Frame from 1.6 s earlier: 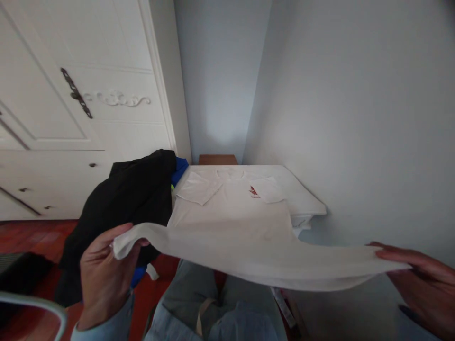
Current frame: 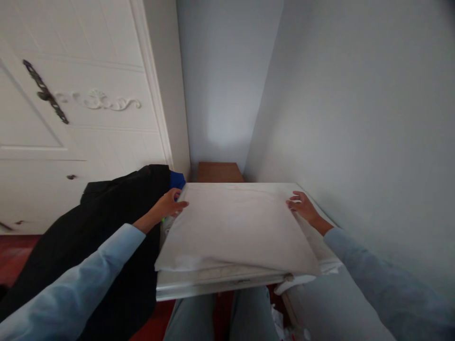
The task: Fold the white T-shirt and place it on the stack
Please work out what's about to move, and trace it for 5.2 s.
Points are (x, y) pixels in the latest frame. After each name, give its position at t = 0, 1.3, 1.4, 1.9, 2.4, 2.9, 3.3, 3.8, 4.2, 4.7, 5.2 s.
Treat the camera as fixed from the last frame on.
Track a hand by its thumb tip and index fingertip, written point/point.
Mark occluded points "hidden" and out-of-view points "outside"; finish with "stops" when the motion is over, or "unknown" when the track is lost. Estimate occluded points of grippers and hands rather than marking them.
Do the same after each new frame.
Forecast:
white T-shirt with red logo: (237, 225) (235, 229) (234, 233) (229, 222) (231, 225) (230, 225) (227, 228) stops
right hand: (286, 200)/(291, 193) (316, 240)/(319, 246) (313, 233)/(312, 235) (260, 239)/(257, 225) (264, 253)/(258, 233) (258, 251)/(258, 252) (261, 272)/(259, 261) (276, 249)/(275, 250) (278, 248)/(278, 253) (279, 248)/(274, 249) (275, 244)/(272, 242)

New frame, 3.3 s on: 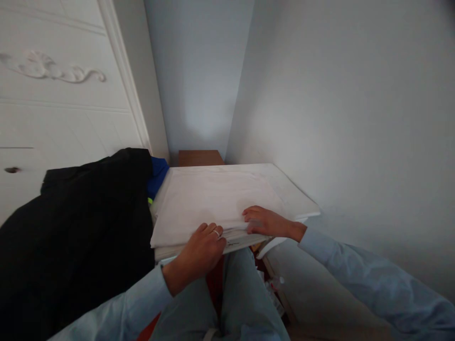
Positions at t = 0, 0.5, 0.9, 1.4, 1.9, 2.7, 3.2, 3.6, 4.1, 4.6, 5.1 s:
left hand: (221, 244)/(220, 246) (240, 230)/(240, 227) (241, 227)/(242, 227) (243, 227)/(241, 227) (245, 228)/(242, 229) (255, 222)/(254, 222) (255, 222)/(255, 222) (254, 226)/(256, 226) (261, 229)/(260, 227) (259, 234)/(268, 223) (251, 238)/(262, 225)
right hand: (247, 231)/(245, 224) (258, 213)/(257, 215) (259, 212)/(259, 217) (260, 213)/(256, 215) (257, 211)/(254, 210) (256, 207)/(253, 206) (255, 203)/(254, 203) (258, 197)/(257, 199) (262, 186)/(260, 187) (267, 181)/(268, 180) (268, 188)/(268, 182)

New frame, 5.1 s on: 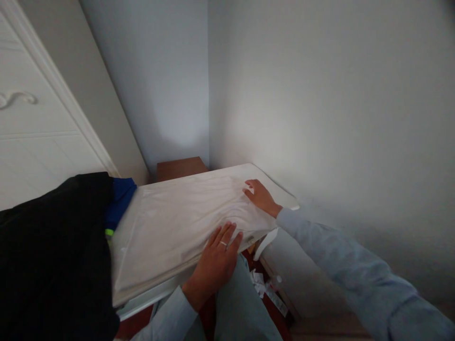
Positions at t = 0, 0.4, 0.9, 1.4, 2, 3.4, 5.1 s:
white T-shirt with red logo: (193, 215) (196, 216) (196, 216) (197, 216) (196, 217) (198, 218) (251, 204)
left hand: (230, 252)/(240, 235) (179, 271)/(190, 253) (170, 277)/(176, 250) (170, 283)/(175, 252) (145, 302)/(153, 268) (165, 236)/(170, 217) (240, 172)/(235, 167)
right hand: (245, 192)/(244, 186) (267, 234)/(255, 230) (272, 223)/(264, 224) (272, 225)/(260, 220) (277, 219)/(269, 215) (245, 187)/(250, 182) (294, 242)/(289, 230)

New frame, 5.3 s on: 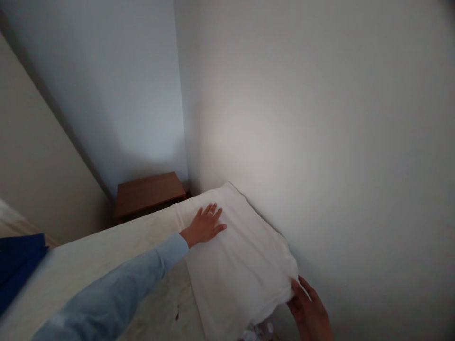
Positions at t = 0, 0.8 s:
left hand: (224, 224)/(220, 209) outside/(230, 278)
right hand: (293, 285)/(289, 277) (285, 281)/(284, 263)

